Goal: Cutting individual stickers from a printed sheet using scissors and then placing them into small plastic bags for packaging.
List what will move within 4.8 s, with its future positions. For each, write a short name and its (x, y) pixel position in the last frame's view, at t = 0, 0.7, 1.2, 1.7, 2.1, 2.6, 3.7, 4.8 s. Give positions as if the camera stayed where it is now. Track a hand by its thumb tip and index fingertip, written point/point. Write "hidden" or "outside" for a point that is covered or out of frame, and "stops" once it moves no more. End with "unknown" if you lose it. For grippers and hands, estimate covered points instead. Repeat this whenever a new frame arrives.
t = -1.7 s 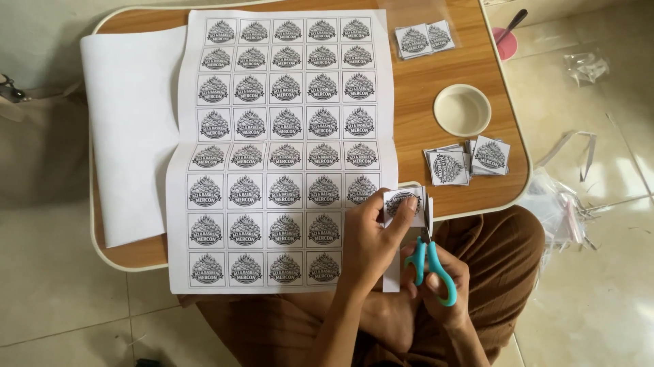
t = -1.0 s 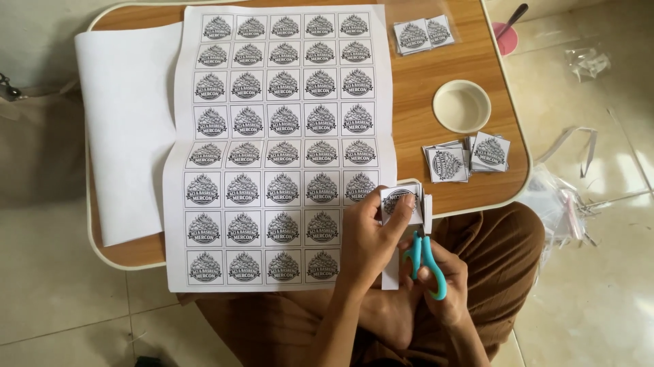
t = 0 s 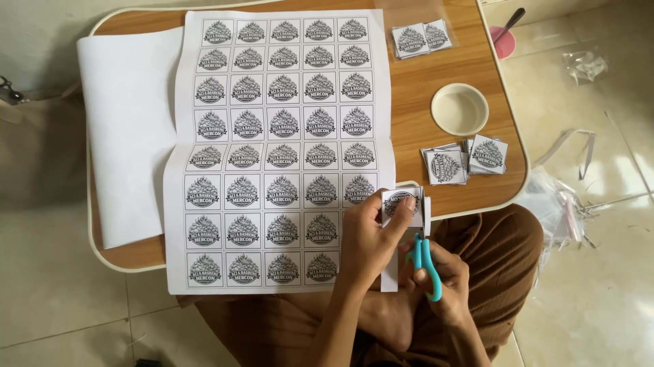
teal-handled scissors: (423, 248) (426, 243) (424, 242) (422, 241) (421, 240) (433, 238) (425, 251) (414, 251)
square printed logo sticker: (403, 207) (404, 209) (403, 209) (403, 207) (401, 207) (380, 192) (389, 196) (389, 194)
left hand: (414, 205)/(406, 216) (417, 207)/(412, 209) (416, 206)/(409, 208) (416, 205)/(409, 207) (415, 204)/(405, 213) (392, 192)/(395, 184) (404, 207)/(400, 197) (404, 201)/(399, 214)
right hand: (413, 272)/(402, 248) (420, 266)/(404, 242) (414, 265)/(403, 242) (410, 263)/(402, 240) (411, 265)/(403, 240) (421, 261)/(411, 235) (415, 277)/(403, 249) (408, 278)/(391, 248)

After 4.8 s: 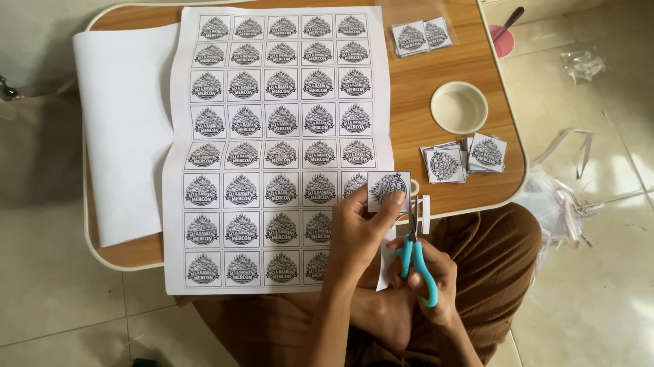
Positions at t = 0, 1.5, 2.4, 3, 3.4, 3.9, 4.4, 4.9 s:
teal-handled scissors: (413, 249) (444, 247) (444, 269) (427, 280) (432, 274) (447, 263) (431, 270) (421, 274)
square printed logo sticker: (388, 192) (394, 198) (394, 224) (393, 216) (396, 221) (394, 209) (393, 213) (392, 217)
left hand: (404, 199)/(398, 212) (395, 218)/(390, 202) (402, 226)/(397, 213) (408, 231)/(382, 187) (411, 231)/(407, 222) (404, 226)/(366, 189) (397, 224)/(386, 212) (394, 226)/(389, 219)
right hand: (408, 277)/(390, 246) (446, 277)/(418, 242) (437, 303)/(418, 260) (426, 318)/(398, 273) (428, 311)/(405, 269) (440, 296)/(420, 256) (424, 305)/(407, 261) (415, 308)/(398, 265)

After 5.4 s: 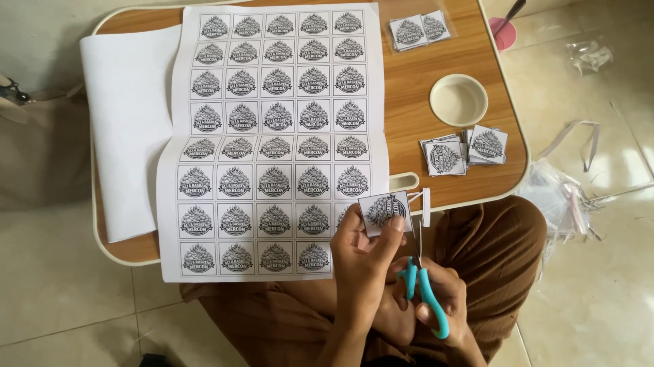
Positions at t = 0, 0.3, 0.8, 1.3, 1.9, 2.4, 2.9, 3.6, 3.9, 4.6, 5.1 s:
left hand: (401, 224)/(394, 219) (406, 227)/(397, 220) (409, 225)/(403, 220) (411, 224)/(404, 216) (410, 224)/(404, 214) (413, 227)/(406, 218) (415, 227)/(408, 215) (412, 225)/(405, 209) (410, 221)/(411, 224) stops

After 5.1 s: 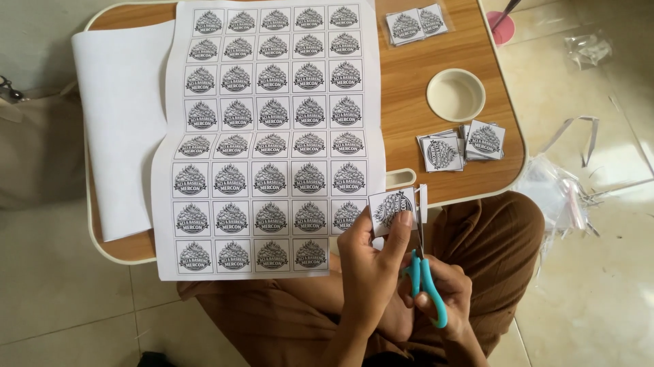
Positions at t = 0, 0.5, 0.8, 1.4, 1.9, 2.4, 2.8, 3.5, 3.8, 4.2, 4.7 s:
square printed logo sticker: (392, 211) (391, 210) (390, 210) (391, 212) (396, 214) (395, 214) (393, 220) (397, 221) (395, 219) (398, 222) (402, 222)

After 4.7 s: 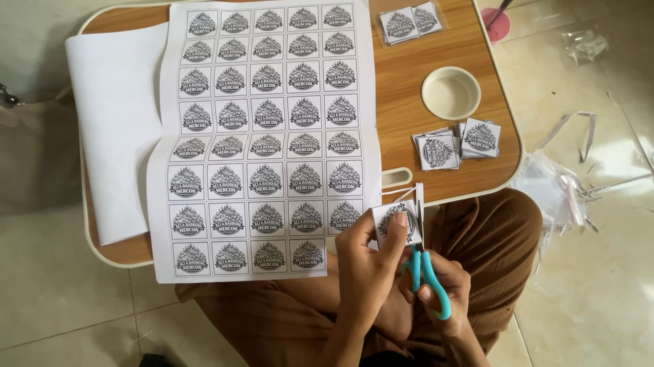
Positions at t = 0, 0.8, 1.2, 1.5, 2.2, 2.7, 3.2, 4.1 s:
left hand: (406, 221)/(406, 230) (406, 221)/(407, 237) (409, 223)/(407, 237) (406, 222)/(406, 236) (406, 224)/(407, 236) (406, 221)/(405, 235) (405, 221)/(403, 233) (396, 216)/(400, 211)

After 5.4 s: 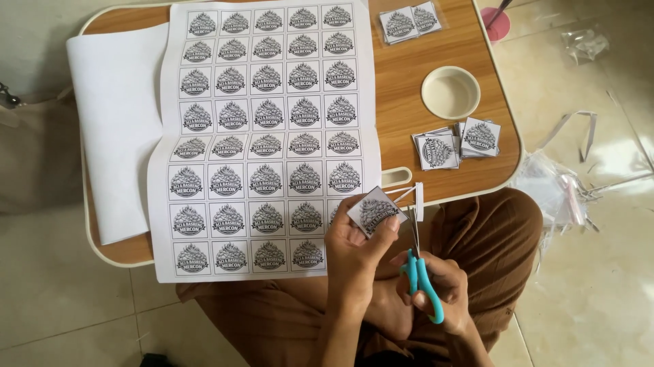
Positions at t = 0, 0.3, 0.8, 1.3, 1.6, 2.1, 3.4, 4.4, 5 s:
left hand: (395, 226)/(383, 201) (399, 229)/(395, 218) (402, 230)/(398, 215) (400, 228)/(398, 212) (399, 229)/(397, 215) (399, 229)/(397, 214) (396, 229)/(394, 215) (398, 228)/(396, 217) (399, 224)/(396, 209)
right hand: (413, 295)/(395, 261) (424, 302)/(396, 267) (422, 299)/(395, 266) (419, 296)/(396, 265) (422, 297)/(397, 264) (421, 297)/(397, 264) stops

